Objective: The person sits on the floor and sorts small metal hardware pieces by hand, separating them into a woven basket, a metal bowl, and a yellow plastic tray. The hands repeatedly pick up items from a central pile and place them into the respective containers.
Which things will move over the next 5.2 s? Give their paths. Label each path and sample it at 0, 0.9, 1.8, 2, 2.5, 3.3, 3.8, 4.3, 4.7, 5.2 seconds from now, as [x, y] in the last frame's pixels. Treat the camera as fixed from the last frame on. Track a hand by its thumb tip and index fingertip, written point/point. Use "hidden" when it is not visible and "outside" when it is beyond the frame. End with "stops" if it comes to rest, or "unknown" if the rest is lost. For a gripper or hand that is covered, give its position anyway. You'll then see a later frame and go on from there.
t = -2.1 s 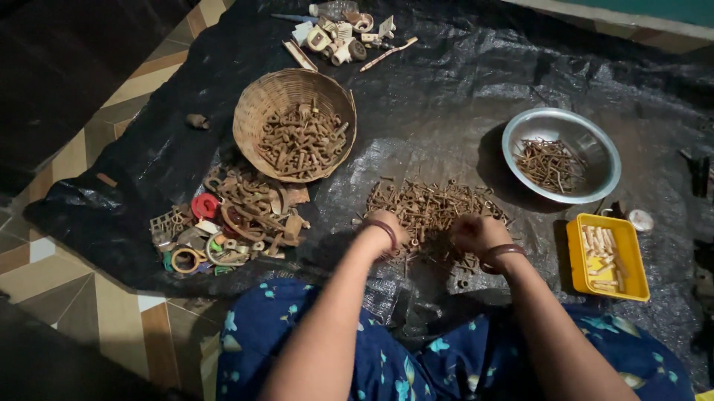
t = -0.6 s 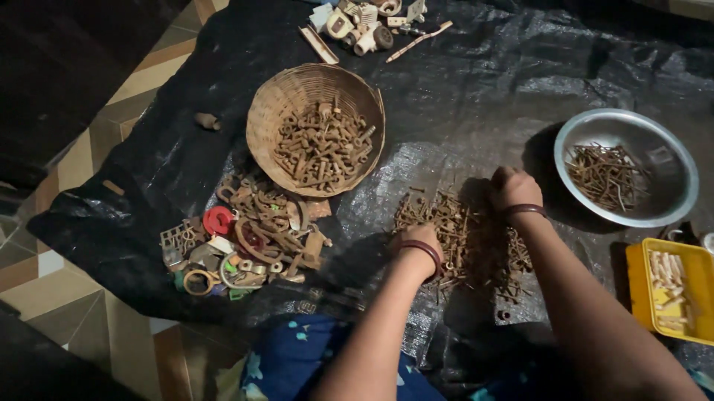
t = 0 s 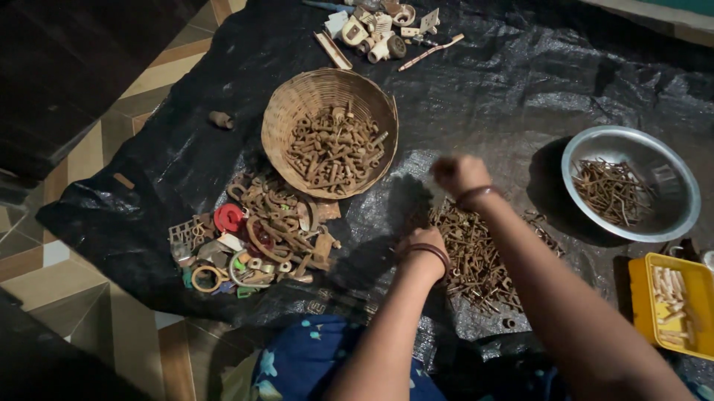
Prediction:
pile of rusty screws, nails and nuts: [477, 254] [477, 254] [477, 254] [477, 254] [477, 254] [505, 253] [485, 250] [492, 247] [489, 245] [492, 240]
left hand: [439, 255]/[430, 241] [438, 257]/[429, 247] [444, 243]/[437, 236] [443, 245]/[434, 234] [405, 197]/[408, 196] [422, 205]/[422, 204] [427, 223]/[426, 225] [422, 265]/[420, 249] [411, 265]/[402, 255] [420, 239]/[421, 226]
right hand: [436, 171]/[432, 167] [427, 140]/[425, 138] [481, 210]/[472, 195] [482, 227]/[473, 215] [467, 190]/[466, 179] [443, 260]/[431, 237] [530, 274]/[520, 250] [502, 295]/[513, 287] [533, 260]/[541, 241] [488, 274]/[509, 235]

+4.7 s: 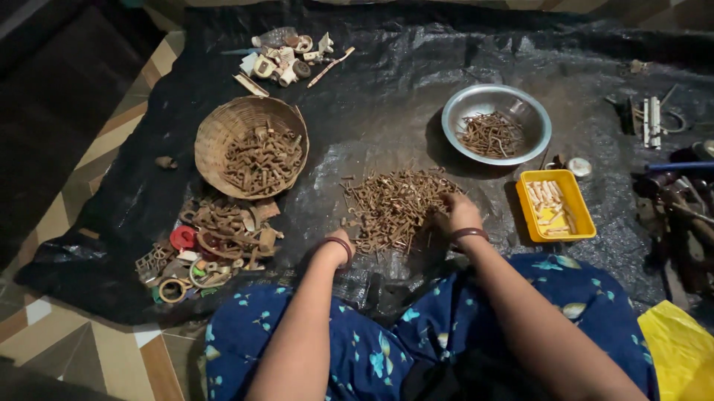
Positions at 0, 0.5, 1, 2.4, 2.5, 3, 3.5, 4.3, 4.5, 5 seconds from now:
left hand: [350, 246]/[344, 240] [352, 221]/[352, 211] [352, 223]/[364, 200] [345, 221]/[353, 196] [345, 217]/[350, 199] [340, 225]/[341, 222] [335, 222]/[337, 220] [343, 211]/[343, 212] [348, 223]/[345, 216] [283, 179]/[281, 174]
right hand: [438, 212]/[442, 196] [407, 233]/[415, 197] [398, 248]/[383, 210] [398, 196]/[389, 185] [383, 200]/[373, 192] [368, 205]/[363, 203] [378, 207]/[368, 202] [410, 216]/[418, 210] [423, 222]/[430, 215] [428, 230]/[427, 221]

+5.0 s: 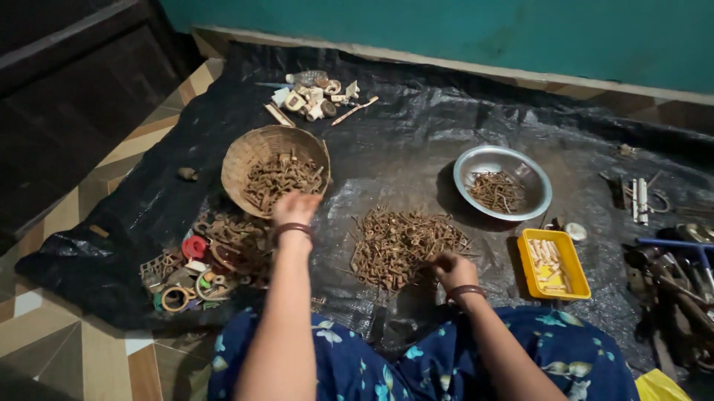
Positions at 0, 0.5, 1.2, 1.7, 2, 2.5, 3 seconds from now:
left hand: [305, 198]/[303, 194] [342, 243]/[340, 234] [350, 241]/[349, 237] [354, 236]/[356, 227] stops
right hand: [436, 268]/[436, 258] [428, 269]/[423, 266] [383, 190]/[377, 179] [385, 228]/[379, 222] [388, 226]/[391, 218] [378, 238]/[378, 226] [385, 231]/[388, 229]

